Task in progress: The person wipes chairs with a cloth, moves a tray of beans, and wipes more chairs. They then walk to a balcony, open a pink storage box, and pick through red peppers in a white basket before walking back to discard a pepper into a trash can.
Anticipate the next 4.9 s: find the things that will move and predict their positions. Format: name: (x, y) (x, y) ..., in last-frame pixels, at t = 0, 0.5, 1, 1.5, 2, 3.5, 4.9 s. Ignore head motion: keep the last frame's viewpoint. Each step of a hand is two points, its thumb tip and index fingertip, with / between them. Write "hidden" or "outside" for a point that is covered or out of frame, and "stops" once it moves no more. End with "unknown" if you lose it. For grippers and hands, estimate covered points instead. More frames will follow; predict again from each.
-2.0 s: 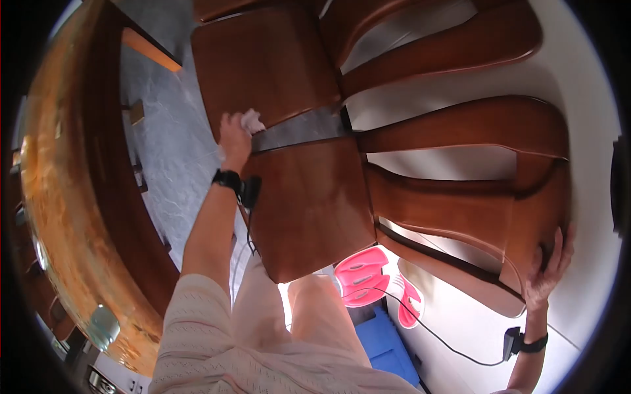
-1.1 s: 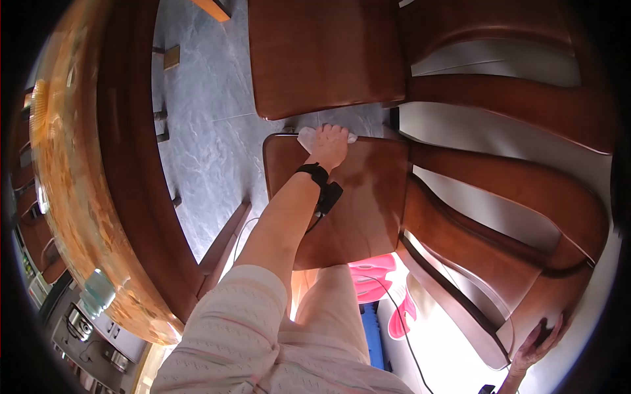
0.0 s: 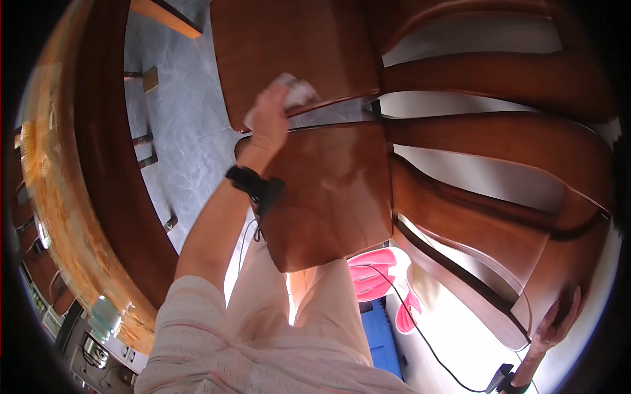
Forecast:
pale cleaning cloth: (288, 97) (329, 54) (342, 97) (347, 26) (214, 31) (280, 165) (577, 312)
left hand: (278, 109)/(285, 90) (330, 75)/(337, 55) (333, 116)/(350, 108) (349, 49)/(354, 31) (233, 46)/(221, 32) (282, 185)/(288, 170) (553, 324)/(560, 322)
right hand: (564, 304)/(580, 286) (564, 307)/(579, 294) (543, 338)/(561, 305) (557, 297)/(582, 288) (564, 311)/(573, 302) (556, 301)/(573, 288) (515, 367)/(520, 369)

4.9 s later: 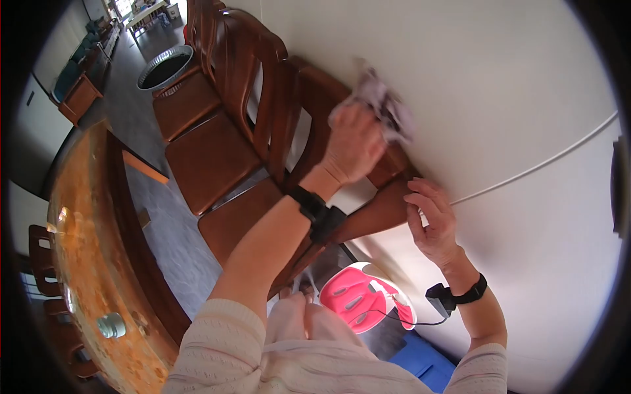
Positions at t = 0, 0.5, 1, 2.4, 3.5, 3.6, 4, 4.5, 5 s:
pale cleaning cloth: (380, 105) (304, 51) (284, 44) (223, 8) (279, 79) (290, 91) (329, 172) (313, 158) (286, 176)
left hand: (382, 141)/(379, 130) (317, 69)/(312, 66) (289, 58)/(287, 57) (230, 10)/(231, 9) (296, 89)/(297, 87) (312, 105)/(311, 103) (346, 186)/(344, 176) (335, 182)/(323, 158) (298, 201)/(292, 184)
right hand: (414, 206)/(412, 199) (393, 199)/(391, 188) (393, 199)/(389, 193) (391, 208)/(388, 203) (390, 197)/(391, 190) (393, 196)/(394, 190) (395, 198)/(395, 196) (390, 195)/(388, 193) (386, 191)/(384, 189)

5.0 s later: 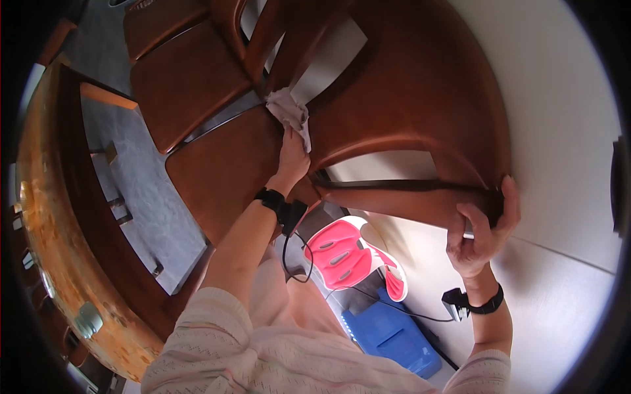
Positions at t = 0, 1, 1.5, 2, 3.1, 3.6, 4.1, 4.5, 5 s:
pale cleaning cloth: (290, 113) (315, 187) hidden hidden (383, 386) outside outside outside outside
left hand: (303, 151)/(296, 125) (310, 193)/(316, 187) unknown

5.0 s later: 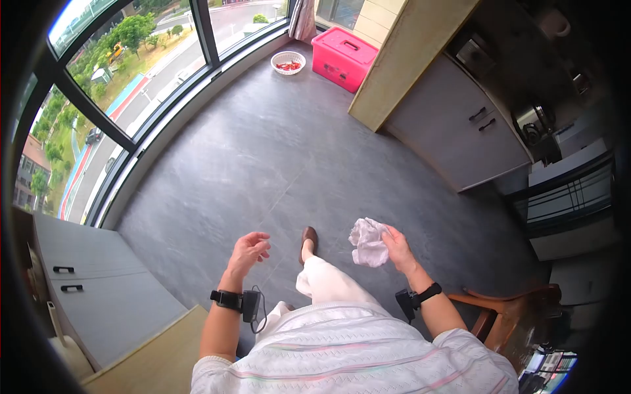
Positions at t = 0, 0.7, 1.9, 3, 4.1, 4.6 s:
pale cleaning cloth: (369, 241) (305, 90) (328, 46) (339, 65) (340, 64) (342, 69)
left hand: (265, 243)/(267, 238) (231, 99)/(233, 102) (295, 27)/(295, 30) (316, 40)/(315, 37) (316, 40)/(316, 36) (307, 42)/(302, 46)
right hand: (381, 233)/(375, 225) (313, 82)/(311, 84) (337, 44)/(336, 46) (353, 62)/(350, 68) stops

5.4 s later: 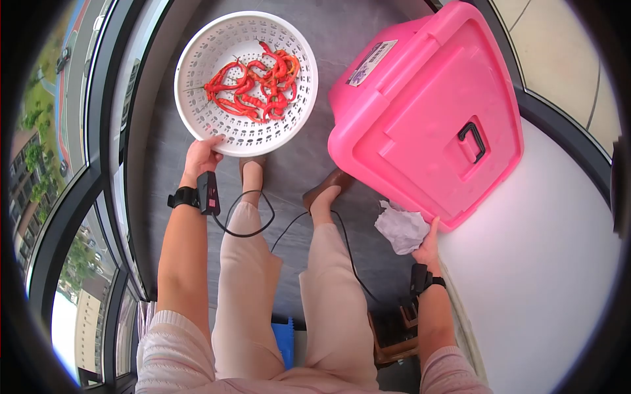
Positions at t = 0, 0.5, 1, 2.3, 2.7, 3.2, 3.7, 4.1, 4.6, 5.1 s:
pale cleaning cloth: (401, 228) (327, 271) (281, 265) (283, 265) (284, 269) (292, 269) (289, 270) (280, 265) (314, 262) (426, 256)
white basket of red peppers: (246, 84) (326, 130) (307, 130) (312, 129) (308, 131) (307, 128) (303, 130) (302, 135) (298, 143) (304, 124)
small red pepper piece: hidden hidden hidden hidden hidden hidden (376, 150) (255, 111) (252, 167) (212, 208)
left hand: (221, 136)/(220, 130) (223, 195)/(227, 177) (210, 220)/(231, 174) (370, 138)/(377, 125) (389, 199)/(400, 185) (396, 144)/(405, 131) (364, 158)/(369, 145) (249, 127)/(244, 103) (242, 182)/(237, 155) (199, 219)/(193, 199)
right hand: (434, 216)/(414, 213) (358, 270)/(353, 250) (319, 275)/(312, 252) (327, 269)/(321, 248) (327, 273)/(320, 250) (331, 273)/(326, 249) (328, 274)/(322, 249) (326, 274)/(321, 250) (354, 266)/(346, 245) (460, 274)/(468, 265)

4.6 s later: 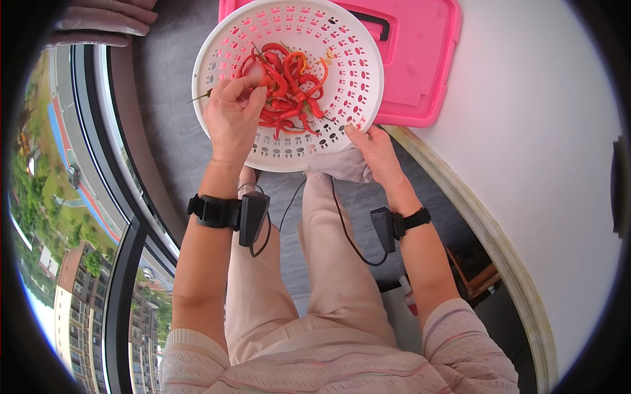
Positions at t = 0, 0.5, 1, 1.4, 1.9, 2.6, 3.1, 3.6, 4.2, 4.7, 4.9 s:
pale cleaning cloth: (341, 165) (417, 126) (410, 80) (410, 80) (410, 80) (410, 80) (410, 80) (410, 80) (410, 80) (403, 69) (411, 76)
white basket of red peppers: (288, 85) (284, 72) stops
small red pepper piece: (264, 84) (253, 108) (238, 111) (240, 104) (240, 100) (239, 99) (239, 98) (244, 95) (241, 94) (224, 98) (222, 106)
left hand: (262, 90)/(257, 83) (249, 117)/(244, 108) (234, 120)/(230, 111) (238, 111)/(234, 102) (238, 108)/(234, 100) (237, 107)/(233, 100) (237, 106)/(234, 98) (242, 103)/(239, 94) (240, 101)/(237, 94) (223, 105)/(220, 100) (219, 113)/(216, 107)
right hand: (349, 129)/(344, 126) (423, 105)/(432, 102) (283, 90)/(289, 70) (311, 77)/(309, 69) (289, 59)/(294, 55) (292, 121)/(293, 113) (292, 115)/(292, 109) (287, 88)/(284, 77) (313, 82)/(312, 80) (385, 86)/(391, 74) (395, 82)/(406, 69)

